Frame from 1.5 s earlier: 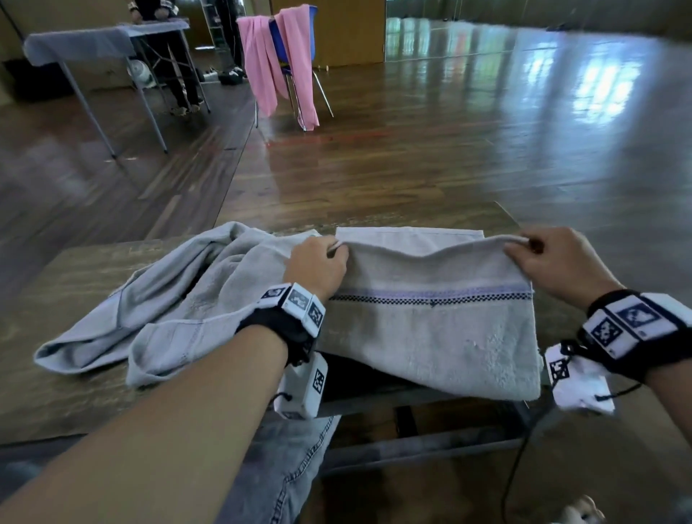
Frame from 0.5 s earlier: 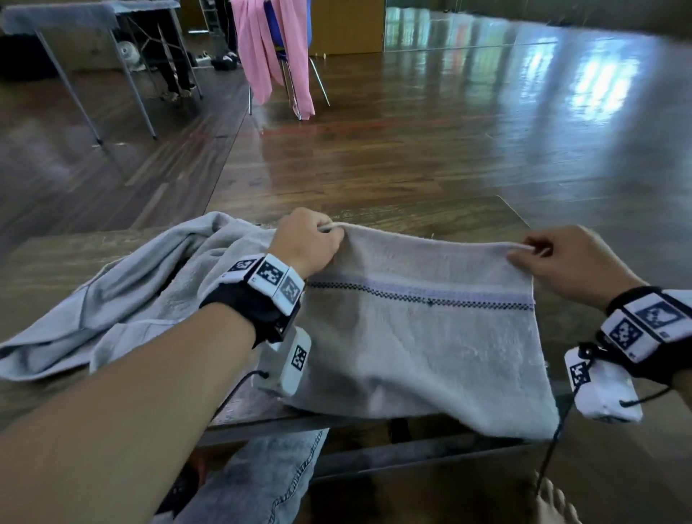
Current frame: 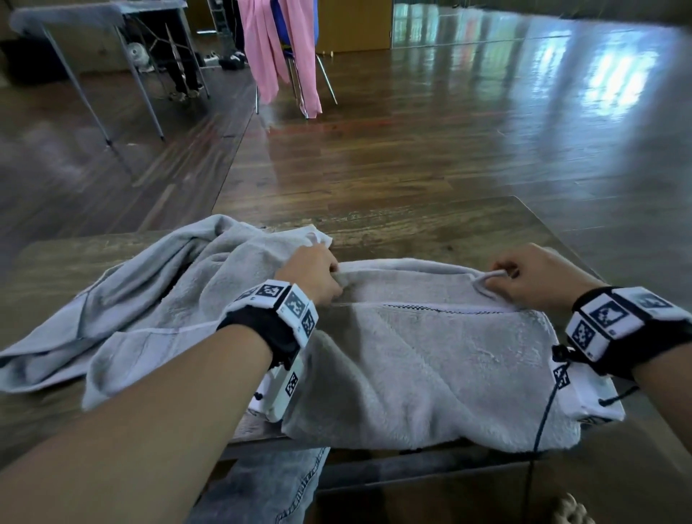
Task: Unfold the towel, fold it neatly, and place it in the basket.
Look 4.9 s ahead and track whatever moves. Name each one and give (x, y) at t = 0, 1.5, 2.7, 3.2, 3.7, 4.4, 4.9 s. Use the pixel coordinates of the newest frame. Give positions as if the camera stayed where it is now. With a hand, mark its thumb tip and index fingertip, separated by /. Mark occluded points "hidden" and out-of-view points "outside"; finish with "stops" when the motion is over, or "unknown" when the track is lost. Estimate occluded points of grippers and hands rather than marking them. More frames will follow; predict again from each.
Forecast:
grey towel with checkered stripe: (422, 351) (429, 386) (500, 403) (495, 403) (465, 379) (437, 399) (439, 411)
left hand: (330, 288)/(327, 288) (362, 301)/(359, 287) (523, 285)/(507, 292) (507, 286)/(488, 293) (376, 309)/(351, 322) (309, 316)/(301, 309) (292, 312)/(287, 289)
right hand: (477, 281)/(495, 294) (511, 305)/(513, 293) (530, 296)/(548, 255) (509, 291)/(525, 258) (617, 231)/(643, 201) (605, 298)/(603, 307) (662, 324)/(678, 332)

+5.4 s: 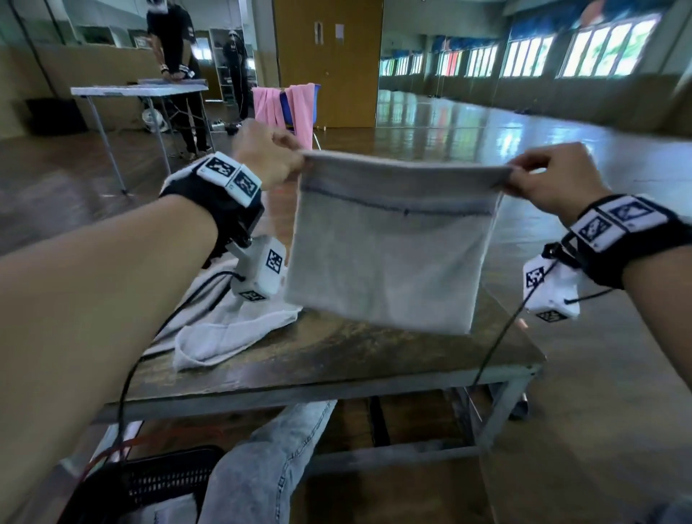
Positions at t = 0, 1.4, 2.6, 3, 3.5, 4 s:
grey towel with checkered stripe: (391, 240) (390, 354) (385, 318) (387, 319) (385, 320) (379, 335)
left hand: (311, 165)/(305, 156) (329, 323)/(323, 323) (312, 325)/(306, 331) (318, 326)/(306, 335) (318, 328)/(304, 329) (365, 325)/(357, 325)
right hand: (510, 177)/(507, 175) (457, 335)/(458, 340) (454, 335)/(466, 346) (454, 337)/(460, 333) (456, 333)/(467, 323) (390, 329)/(394, 325)

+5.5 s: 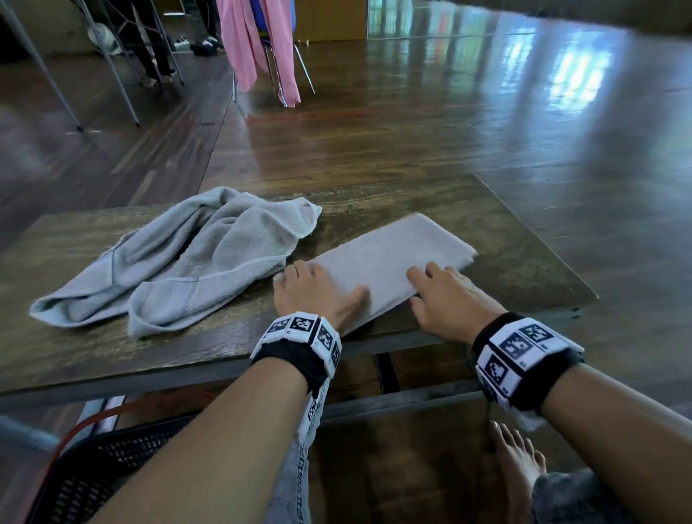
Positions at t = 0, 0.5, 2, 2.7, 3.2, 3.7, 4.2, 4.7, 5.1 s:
grey towel with checkered stripe: (384, 268) (375, 273) (398, 279) (372, 279) (376, 281) (378, 288) (378, 290) (379, 298) (262, 324)
left hand: (364, 284)/(314, 267) (328, 323)/(338, 291) (364, 245)/(358, 247) (424, 313)/(413, 287) (428, 287)/(422, 283) (378, 274)/(375, 250) (349, 270)/(342, 247) (350, 281)/(331, 279) (216, 318)/(209, 324)
right hand: (412, 300)/(409, 279) (424, 326)/(406, 313) (428, 256)/(440, 267) (438, 299)/(418, 296) (443, 285)/(430, 280) (389, 273)/(395, 250) (396, 280)/(406, 253) (391, 295)/(399, 263) (278, 292)/(321, 257)

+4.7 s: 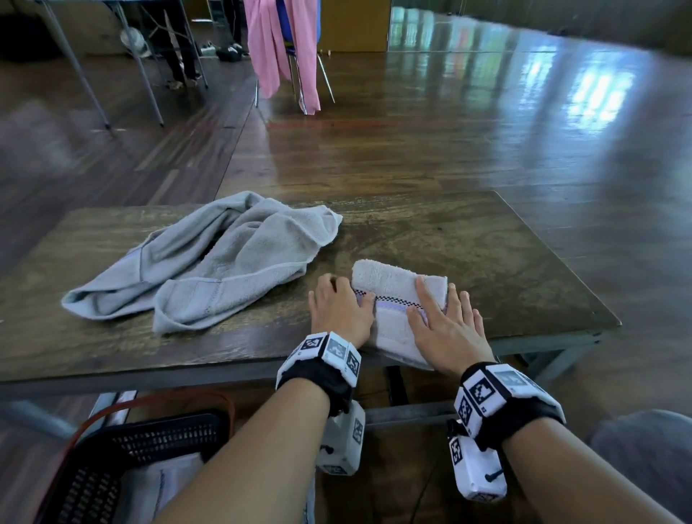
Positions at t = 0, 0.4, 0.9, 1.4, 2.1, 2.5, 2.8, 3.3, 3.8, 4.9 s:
grey towel with checkered stripe: (397, 309) (285, 328) outside outside (141, 505) (141, 505) (141, 505) hidden hidden hidden
grey towel with checkered stripe: (247, 265) (247, 265) (247, 265) (247, 265) (263, 251) (312, 258) (368, 247) (373, 246) (420, 219) (420, 257)
left hand: (370, 290)/(351, 288) (244, 320)/(238, 326) outside outside (138, 316)/(141, 303) (218, 286)/(209, 263) (213, 273)/(202, 275) (332, 270)/(322, 231) (382, 196)/(379, 177) (384, 212)/(377, 227)
right hand: (411, 307)/(420, 276) (304, 298)/(345, 265) (44, 481)/(38, 433) outside/(102, 519) (189, 310)/(186, 277) (310, 285)/(310, 290) (359, 262)/(376, 259) (374, 229)/(377, 228) (444, 192)/(448, 197) (478, 207)/(467, 206)

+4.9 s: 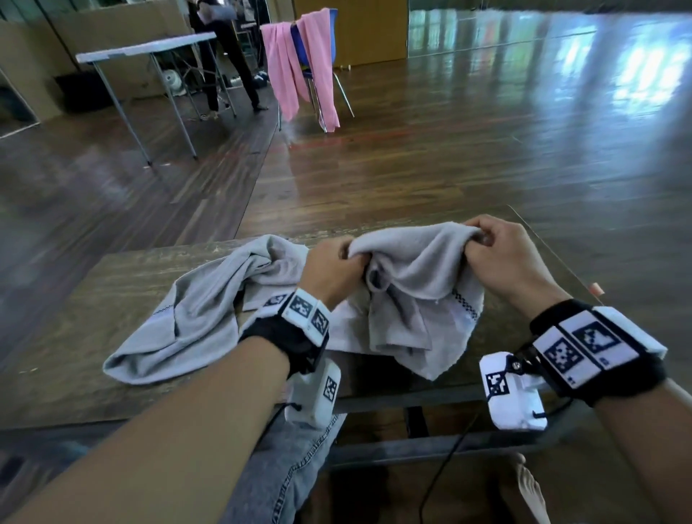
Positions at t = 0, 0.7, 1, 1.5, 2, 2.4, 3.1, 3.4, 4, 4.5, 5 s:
grey towel with checkered stripe: (416, 292) (394, 215) (412, 289) (426, 273) (430, 296) (430, 270) (439, 291) (441, 281) (421, 261) (394, 358) (405, 259)
left hand: (365, 254)/(361, 269) (371, 153)/(375, 114) (396, 281)/(396, 252) (392, 194)/(394, 164) (413, 271)/(411, 284) (396, 244)/(398, 263) (444, 262)/(440, 250) (352, 270)/(344, 281) (301, 174)/(310, 182) (350, 329)/(326, 334) (391, 210)/(366, 219)
right hand: (466, 243)/(453, 243) (431, 237)/(425, 251) (425, 235)/(428, 265) (432, 234)/(439, 265) (439, 255)/(432, 258) (468, 239)/(461, 244) (473, 251)/(480, 243) (513, 247)/(540, 253) (568, 213)/(563, 216) (446, 304)/(464, 318) (417, 207)/(417, 210)

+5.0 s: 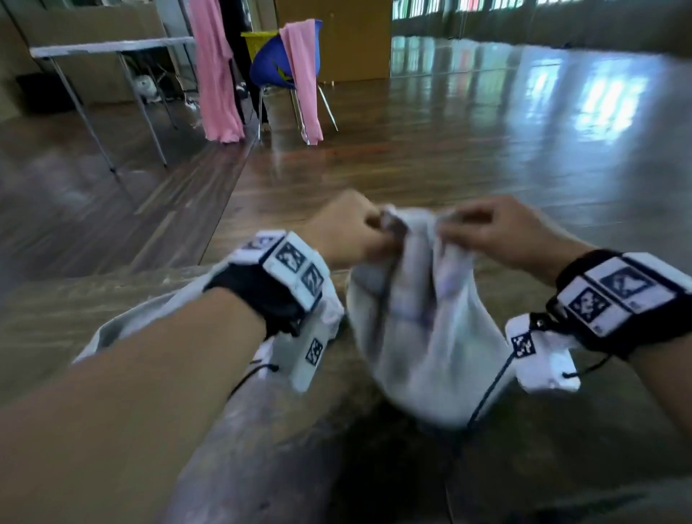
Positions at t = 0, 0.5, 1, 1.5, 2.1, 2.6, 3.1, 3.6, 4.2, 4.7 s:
grey towel with checkered stripe: (424, 313) (421, 224) (398, 279) (433, 297) (452, 429) (441, 422) (442, 380) (445, 410) (448, 405) (455, 412)
left hand: (400, 241)/(367, 254) (325, 218)/(330, 235) (315, 312)/(312, 322) (291, 295)/(286, 321) (320, 441)/(268, 489) (340, 413)/(317, 457) (316, 294)/(300, 325) (339, 346)/(319, 359) (345, 309)/(341, 307) (326, 357)/(325, 352)
right hand: (434, 238)/(436, 242) (516, 183)/(509, 180) (497, 305)/(489, 303) (600, 291)/(598, 307) (667, 475)/(653, 490) (546, 417)/(589, 456) (570, 305)/(600, 339) (533, 340)/(555, 359) (496, 303)/(506, 308) (526, 314)/(543, 318)

